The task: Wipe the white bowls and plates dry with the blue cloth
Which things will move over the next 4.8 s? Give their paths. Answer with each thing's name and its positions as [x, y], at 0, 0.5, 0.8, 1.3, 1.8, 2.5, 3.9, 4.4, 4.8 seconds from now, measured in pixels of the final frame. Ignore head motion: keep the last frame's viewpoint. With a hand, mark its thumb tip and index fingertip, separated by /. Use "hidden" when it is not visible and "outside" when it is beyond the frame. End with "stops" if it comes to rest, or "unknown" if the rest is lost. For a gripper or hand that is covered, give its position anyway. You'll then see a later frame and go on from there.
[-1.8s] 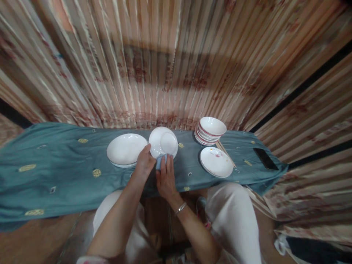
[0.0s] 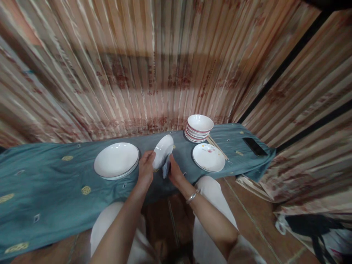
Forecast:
white plate: [163, 151] [173, 153] [172, 158] [174, 161] stops
blue cloth: hidden [174, 169] [182, 173] [187, 177] [187, 177] [178, 160] [174, 177] [178, 163] [169, 157]
left hand: [156, 152]/[155, 154] [167, 160]/[169, 162] [176, 168]/[178, 170] [164, 169]/[158, 159] [165, 171]/[164, 167] [163, 169]/[162, 166] stops

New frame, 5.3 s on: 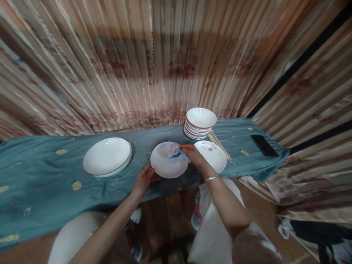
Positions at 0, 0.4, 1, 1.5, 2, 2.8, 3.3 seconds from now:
white plate: [169, 160] [189, 159] [209, 156] stops
blue cloth: [178, 156] [210, 154] [230, 163] [231, 164] [229, 164] [230, 163] [233, 164]
left hand: [158, 168]/[157, 163] [174, 165]/[173, 163] [197, 158]/[196, 158] [200, 159]/[194, 150] [197, 160]/[191, 150] stops
right hand: [179, 150]/[176, 153] [207, 145]/[205, 148] [224, 152]/[222, 155] [227, 155]/[225, 156] [225, 154]/[224, 155] [226, 153]/[226, 155] [231, 153]/[232, 156]

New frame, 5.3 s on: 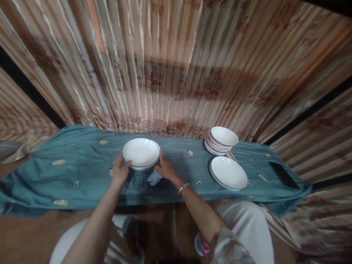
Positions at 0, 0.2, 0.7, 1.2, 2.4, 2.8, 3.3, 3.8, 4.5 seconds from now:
white plate: [141, 152] [140, 151] [138, 151] [160, 156] [182, 165] stops
blue cloth: hidden [154, 177] [154, 178] [173, 181] [181, 173] [168, 160] [178, 156] [187, 170] [168, 162]
left hand: [131, 159]/[125, 151] [131, 159]/[123, 151] [129, 159]/[120, 149] [146, 164]/[142, 153] [169, 164]/[169, 159] [168, 164]/[170, 160] [169, 164]/[168, 160] [168, 164]/[169, 160] [170, 167]/[171, 163]

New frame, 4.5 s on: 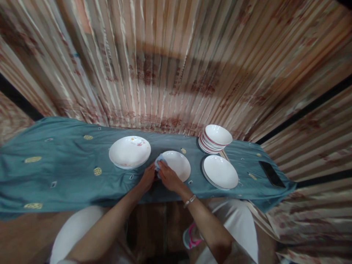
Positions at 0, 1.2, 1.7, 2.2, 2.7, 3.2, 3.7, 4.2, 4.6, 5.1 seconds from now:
blue cloth: [159, 161] [176, 157] [177, 171] [166, 163] [176, 161] [171, 171] [168, 158] [160, 157] [159, 169] [174, 182]
right hand: [159, 171]/[155, 162] [177, 165]/[174, 158] [178, 178]/[173, 172] [167, 172]/[162, 164] [176, 170]/[172, 162] [174, 180]/[168, 173] [168, 164]/[166, 156] [162, 161]/[159, 155] [163, 176]/[154, 169] [181, 193]/[170, 184]

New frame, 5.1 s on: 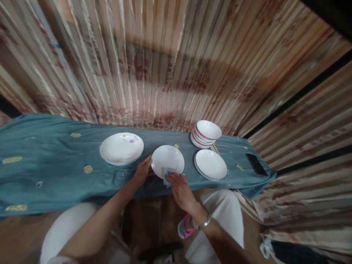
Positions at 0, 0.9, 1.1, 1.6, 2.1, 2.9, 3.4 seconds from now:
blue cloth: [168, 176] [179, 153] [176, 148] [163, 146] [153, 154] [168, 173] [174, 164]
right hand: [174, 186]/[164, 178] [180, 163]/[177, 154] [177, 159]/[175, 150] [162, 155]/[161, 146] [153, 161]/[149, 154] [173, 177]/[165, 175] [176, 171]/[171, 169]

